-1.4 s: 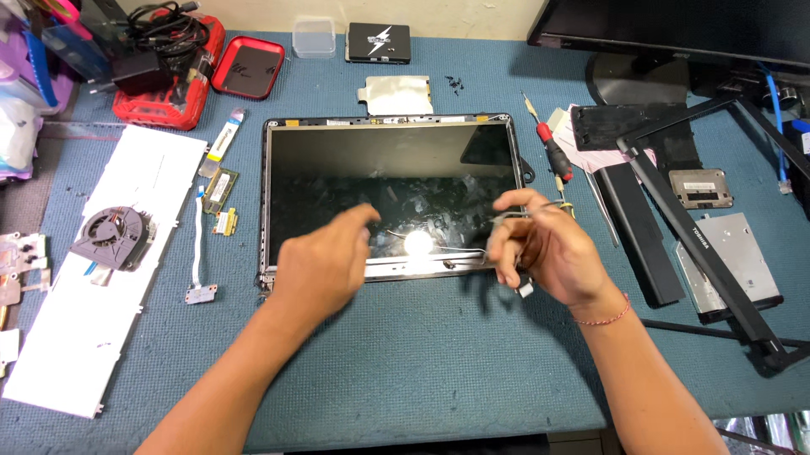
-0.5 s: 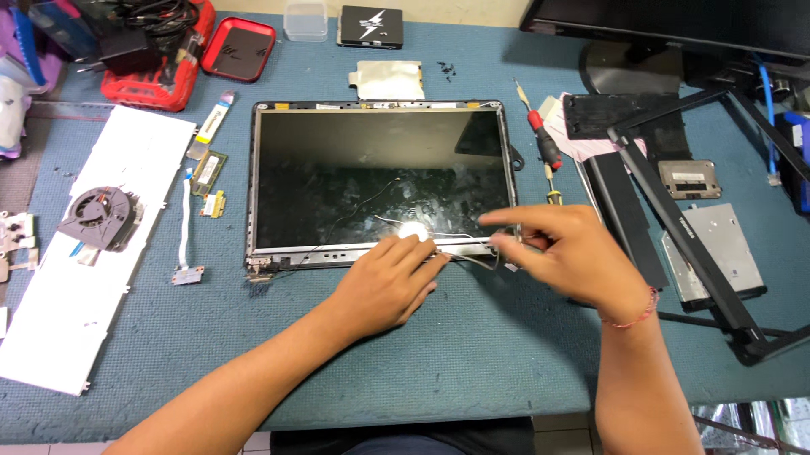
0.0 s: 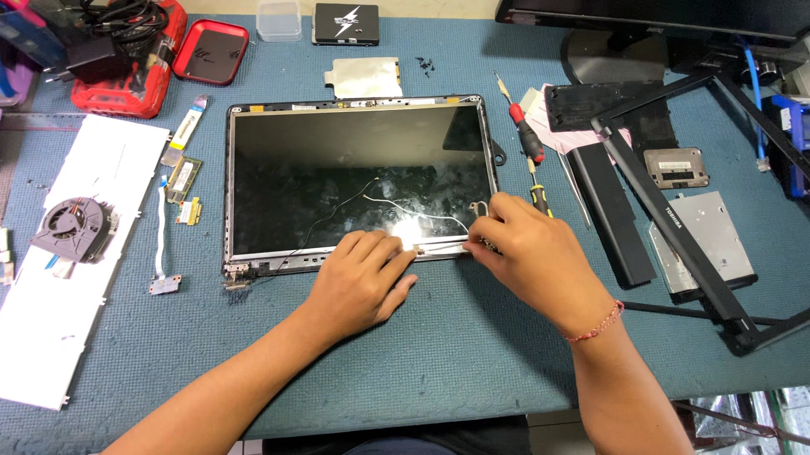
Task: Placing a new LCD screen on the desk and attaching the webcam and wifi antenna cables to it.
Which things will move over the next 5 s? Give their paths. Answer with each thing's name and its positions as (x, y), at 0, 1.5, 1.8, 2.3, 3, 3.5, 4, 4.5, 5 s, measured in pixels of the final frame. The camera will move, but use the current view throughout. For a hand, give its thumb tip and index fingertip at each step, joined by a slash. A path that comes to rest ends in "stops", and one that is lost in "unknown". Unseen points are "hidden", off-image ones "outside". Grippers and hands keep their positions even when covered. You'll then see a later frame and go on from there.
grey webcam/display cable with connectors: (462, 245) (463, 232) (453, 246) (450, 258) (463, 247) (484, 234) (455, 251) (468, 208) (467, 222)
left hand: (418, 282)/(412, 260) (417, 283)/(414, 255) (416, 284)/(414, 257) (417, 285)/(417, 263) (458, 264)/(450, 247) (456, 256)/(451, 254) (456, 267)/(449, 252) (448, 244)/(438, 251) (439, 239)/(437, 249)
right hand: (476, 256)/(488, 252) (479, 240)/(469, 223) (469, 254)/(469, 246) (456, 267)/(462, 259) (473, 253)/(476, 252) (501, 241)/(490, 216) (447, 242)/(440, 241) (483, 245)/(475, 200) (465, 261)/(476, 265)

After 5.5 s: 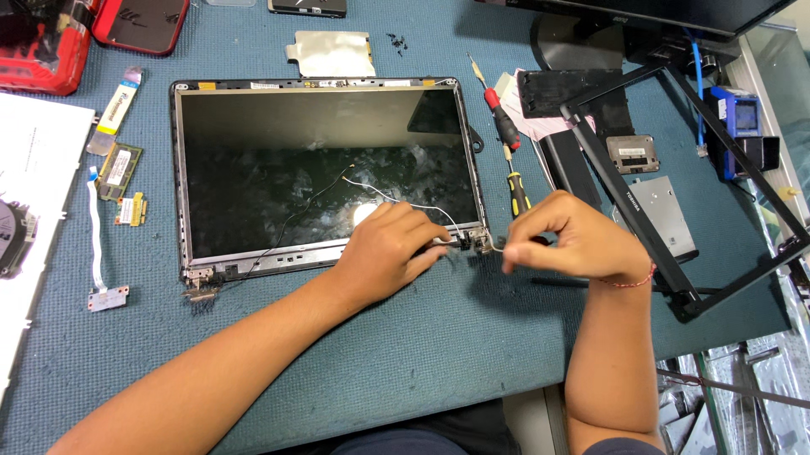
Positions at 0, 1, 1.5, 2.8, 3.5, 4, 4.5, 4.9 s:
white wifi antenna wire: (409, 205) (409, 205) (409, 205) (417, 181) stops
grey webcam/display cable with connectors: (494, 245) (463, 238) (464, 244) (464, 233) (468, 235) (472, 238) (473, 240) (486, 226)
right hand: (499, 261)/(508, 280) (470, 239)/(465, 245) (472, 250)/(469, 252) (469, 240)/(471, 235) (470, 235)/(478, 231) (481, 233)/(479, 237) (477, 237)/(482, 248) (479, 241)/(483, 238)

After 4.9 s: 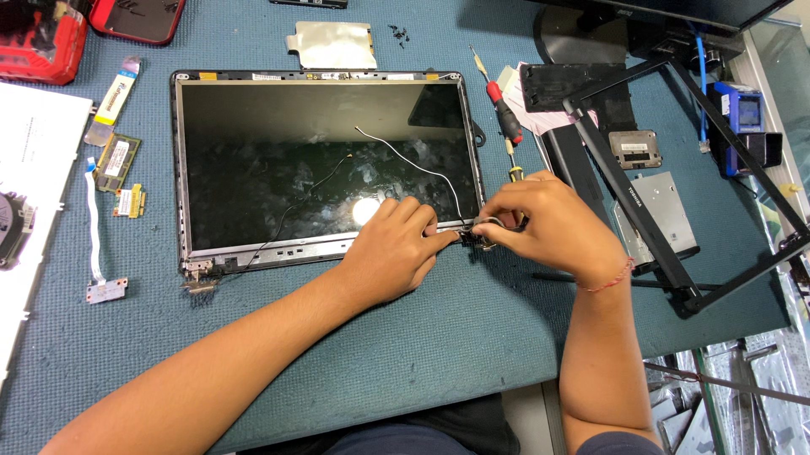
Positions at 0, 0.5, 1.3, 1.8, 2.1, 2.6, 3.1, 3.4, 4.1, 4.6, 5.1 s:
grey webcam/display cable with connectors: (489, 221) (482, 219) (469, 235) (470, 226) (472, 224) (473, 231) (472, 232) (466, 230) (467, 239) (475, 238) (464, 245)
left hand: (438, 251)/(452, 241) (438, 250)/(452, 241) (449, 258)/(457, 226) (452, 251)/(461, 217) (453, 253)/(455, 237) (451, 252)/(449, 239) (453, 263)/(457, 236) (451, 264)/(454, 227) (460, 259)/(444, 246) (457, 259)/(452, 256) (438, 267)/(454, 240)
right hand: (481, 236)/(486, 233) (477, 232)/(477, 236) (456, 255)/(466, 249) (483, 224)/(460, 216) (483, 218)/(466, 208) (488, 226)/(482, 224) (479, 234)/(484, 237) (474, 237)/(477, 240) (481, 241)/(466, 235) (518, 226)/(482, 215) (475, 254)/(475, 250)

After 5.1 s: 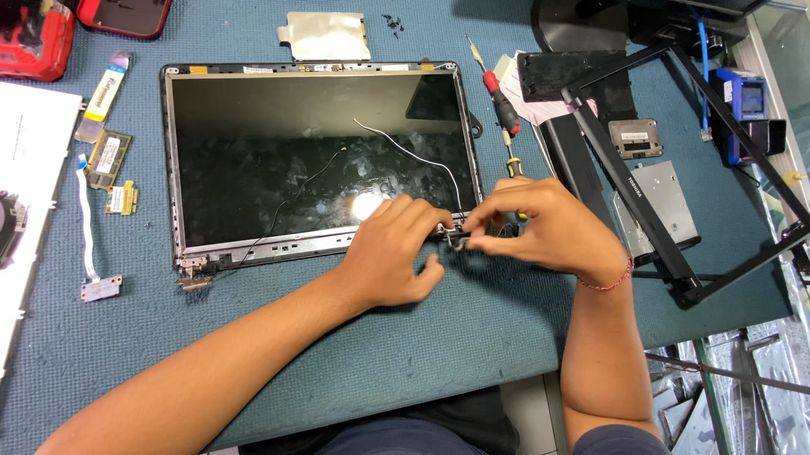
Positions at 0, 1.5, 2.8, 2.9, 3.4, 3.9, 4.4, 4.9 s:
white wifi antenna wire: (420, 159) (453, 150) (427, 220) (430, 220) (420, 194) (433, 260) (460, 308) (440, 295)
grey webcam/display cable with connectors: (458, 238) (441, 284) stops
left hand: (433, 260)/(450, 233) (454, 272)/(447, 265) (437, 275)/(460, 228) (438, 275)/(462, 227) (439, 270)/(459, 233) (438, 268)/(456, 239) (438, 260)/(453, 231) (439, 261)/(454, 230)
right hand: (470, 246)/(470, 243) (483, 208)/(492, 211) (485, 237)/(481, 236) (483, 241)/(480, 236) (479, 240)/(480, 237) (483, 266)/(482, 265) (490, 280)/(478, 270) (491, 265)/(480, 266)

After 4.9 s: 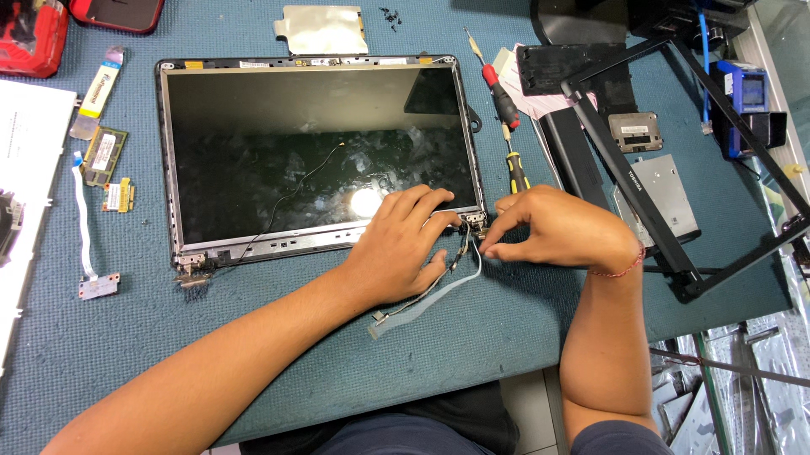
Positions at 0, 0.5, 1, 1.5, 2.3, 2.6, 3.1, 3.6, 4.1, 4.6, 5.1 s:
white wifi antenna wire: (442, 291) (442, 276) (442, 276) (442, 276) (447, 274) (512, 305) (550, 287) (554, 296) (541, 292) (542, 305) (503, 254)
grey webcam/display cable with connectors: (444, 273) (444, 273) (444, 273) (444, 273) (444, 274) (443, 271) (459, 267) (465, 276) (471, 264) (474, 267) (463, 286)
left hand: (441, 256)/(455, 225) (441, 258)/(459, 219) (443, 261)/(459, 220) (443, 262)/(463, 224) (443, 260)/(457, 228) (441, 261)/(460, 225) (444, 261)/(457, 221) (442, 261)/(466, 220) (442, 260)/(466, 213) (443, 257)/(457, 204) (442, 257)/(454, 208)
right hand: (493, 260)/(482, 262) (493, 241)/(489, 246) (485, 248)/(495, 254) (484, 248)/(491, 251) (478, 245)/(469, 213) (469, 243)/(467, 215) (486, 239)/(475, 220) (482, 243)/(477, 217) (489, 240)/(473, 208) (490, 237)/(497, 200) (471, 251)/(493, 247)

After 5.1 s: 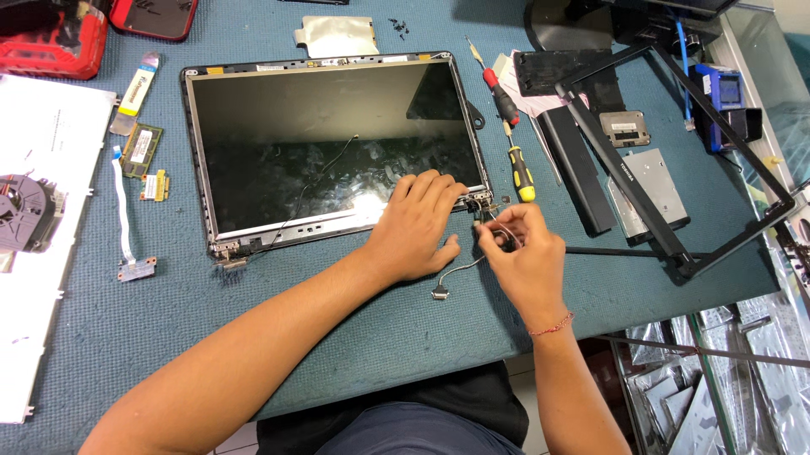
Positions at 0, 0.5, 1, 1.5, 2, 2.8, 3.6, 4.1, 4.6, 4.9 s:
white wifi antenna wire: (510, 235) (504, 238) (499, 249) (509, 224) (502, 226) (492, 228) (491, 229) (500, 244) (497, 234) (489, 238)
grey webcam/display cable with connectors: (475, 263) (468, 261) (462, 259) (461, 252) (461, 252) (461, 252) (461, 252) (461, 252) (461, 252) (456, 256)
left hand: (453, 241)/(464, 194) (455, 243)/(472, 205) (470, 219)/(463, 210) (460, 221)/(455, 215) (460, 222)/(464, 200) (460, 222)/(464, 201) (460, 222)/(465, 199) (459, 222)/(466, 200) (463, 226)/(470, 200) (463, 224)/(469, 206)
right hand: (479, 235)/(500, 229) (469, 234)/(490, 228) (473, 239)/(492, 243) (510, 235)/(515, 225) (488, 226)/(484, 222) (477, 224)/(474, 215) (487, 228)/(481, 218) (486, 225)/(482, 221) (489, 225)/(484, 220) (467, 231)/(467, 228)

